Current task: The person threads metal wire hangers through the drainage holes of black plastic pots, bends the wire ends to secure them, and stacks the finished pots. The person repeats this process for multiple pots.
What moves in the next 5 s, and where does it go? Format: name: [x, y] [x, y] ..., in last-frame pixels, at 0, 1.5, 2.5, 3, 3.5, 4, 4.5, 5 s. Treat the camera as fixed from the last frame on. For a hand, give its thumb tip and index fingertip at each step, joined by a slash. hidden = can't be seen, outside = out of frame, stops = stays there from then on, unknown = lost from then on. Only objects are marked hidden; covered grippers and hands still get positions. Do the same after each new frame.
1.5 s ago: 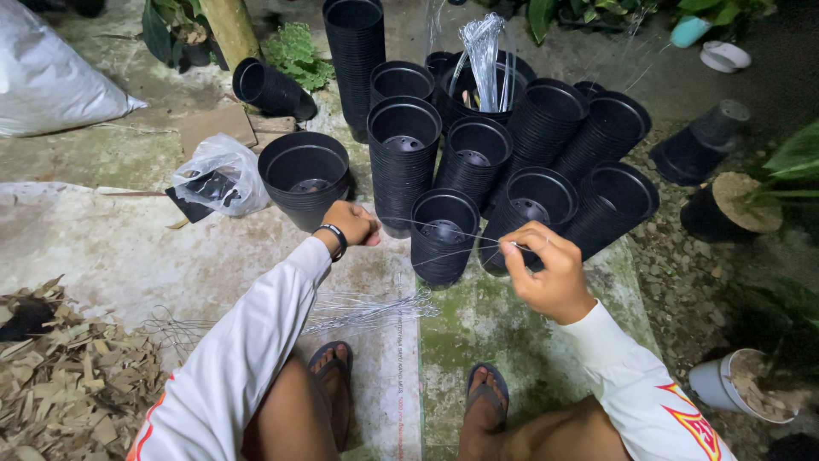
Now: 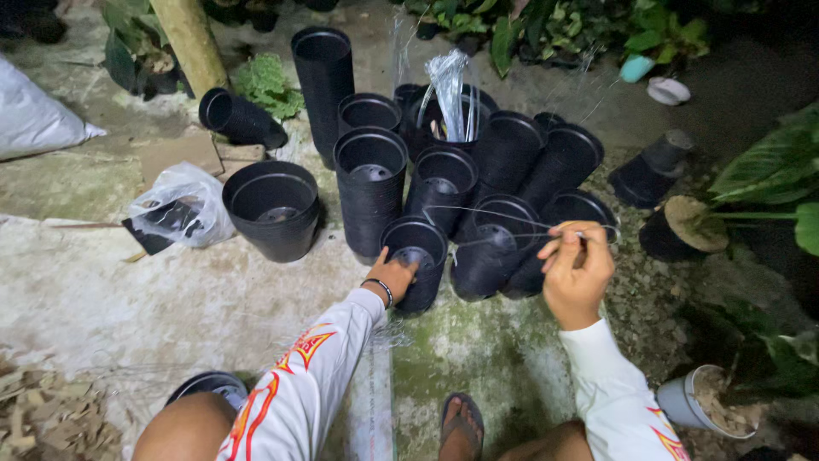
three-legged metal wire hanger: [518, 228] [576, 194] [629, 289] [601, 298] [542, 251] [509, 219] [506, 208] [488, 213]
black plastic pot with drainage holes: [415, 251] [425, 264] [424, 383] [424, 383] [424, 383] [424, 383] [422, 379] [420, 377]
left hand: [409, 275]/[415, 263] [410, 297]/[422, 295] [331, 358]/[317, 311] [366, 325]/[371, 326] [362, 313]/[367, 314] [365, 307]/[370, 306] [387, 308]/[390, 310] [384, 316]/[385, 322]
right hand: [570, 227]/[566, 231] [646, 200]/[638, 206] [711, 259]/[716, 267] [698, 324]/[684, 264] [511, 394]/[503, 365] [535, 366]/[521, 365] [534, 355]/[526, 352] [518, 357]/[506, 358]

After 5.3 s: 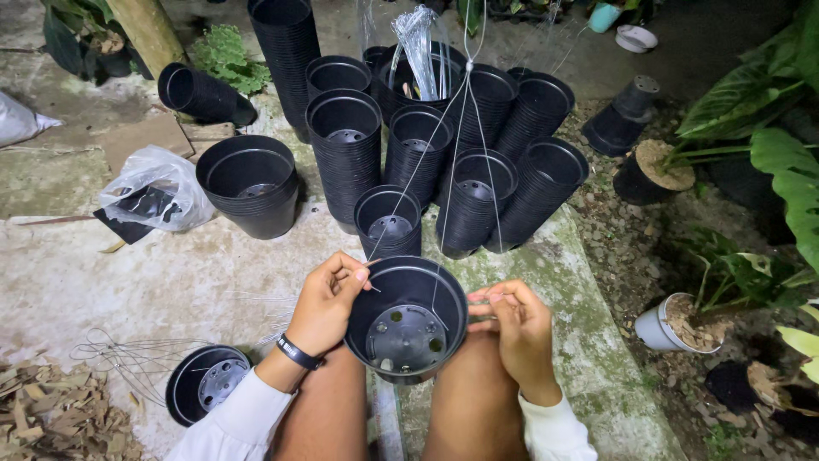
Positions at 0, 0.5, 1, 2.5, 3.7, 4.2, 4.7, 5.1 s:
three-legged metal wire hanger: [453, 151] [449, 170] [434, 176] [324, 261] [421, 191] [464, 173] [454, 192] [460, 170]
black plastic pot with drainage holes: [407, 319] [406, 322] [406, 325] [400, 336] [414, 328] stops
left hand: [366, 272]/[366, 279] [366, 276]/[367, 282] [368, 277]/[369, 283] [371, 277]/[373, 283] [369, 285]/[370, 287] stops
right hand: [498, 294]/[487, 297] [479, 305]/[470, 303] [478, 301]/[469, 303] [462, 325]/[456, 315] [462, 323]/[476, 288] [465, 320]/[471, 301] [464, 318]/[462, 307] [464, 316]/[464, 299]

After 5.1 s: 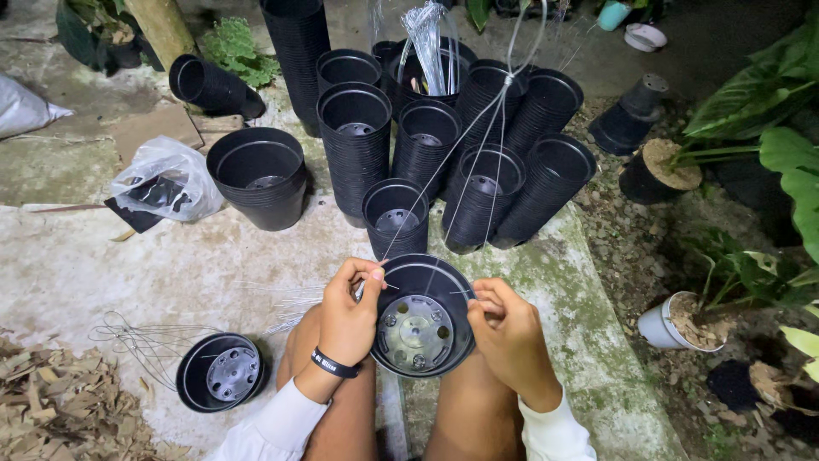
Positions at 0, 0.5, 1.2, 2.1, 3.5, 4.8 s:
three-legged metal wire hanger: [471, 160] [487, 180] [480, 160] [437, 174] [401, 172] [433, 173]
black plastic pot with drainage holes: [418, 316] [419, 317] [417, 317] [418, 309] [422, 300] [419, 298]
left hand: [381, 272]/[384, 273] [384, 273]/[384, 275] [357, 270]/[354, 267] [391, 301]/[383, 293] [369, 320]/[368, 318] [371, 318]/[363, 305]
right hand: [471, 302]/[471, 287] [472, 297]/[470, 292] [363, 327]/[361, 321] [448, 307]/[452, 296] [391, 324]/[398, 325] [385, 324]/[392, 324]

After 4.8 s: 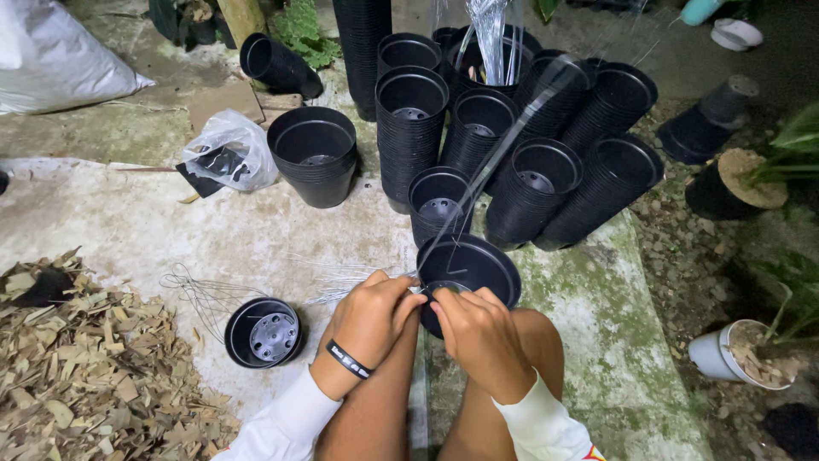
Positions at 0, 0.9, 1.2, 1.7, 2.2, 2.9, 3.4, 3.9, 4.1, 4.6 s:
three-legged metal wire hanger: [496, 160] [476, 160] [494, 153] [504, 169] [456, 161] [469, 162] [476, 165] [462, 173] [471, 164] [483, 168]
black plastic pot with drainage holes: [468, 284] [462, 293] [464, 291] [467, 298] [464, 296] stops
left hand: [419, 298]/[411, 285] [422, 310]/[420, 296] [435, 305]/[435, 287] [452, 327]/[449, 310] [451, 336]/[450, 326] [453, 330]/[448, 317] [449, 334]/[444, 322] [446, 332]/[434, 327] [449, 324]/[436, 323] [454, 324]/[452, 322]
right hand: [432, 306]/[439, 307] [442, 313]/[446, 311] [451, 311]/[454, 308] [465, 335]/[467, 329] [476, 338]/[475, 322] [454, 307]/[457, 307] [455, 312]/[458, 311] [456, 319]/[459, 321] [460, 311]/[461, 312] [472, 302]/[470, 303]

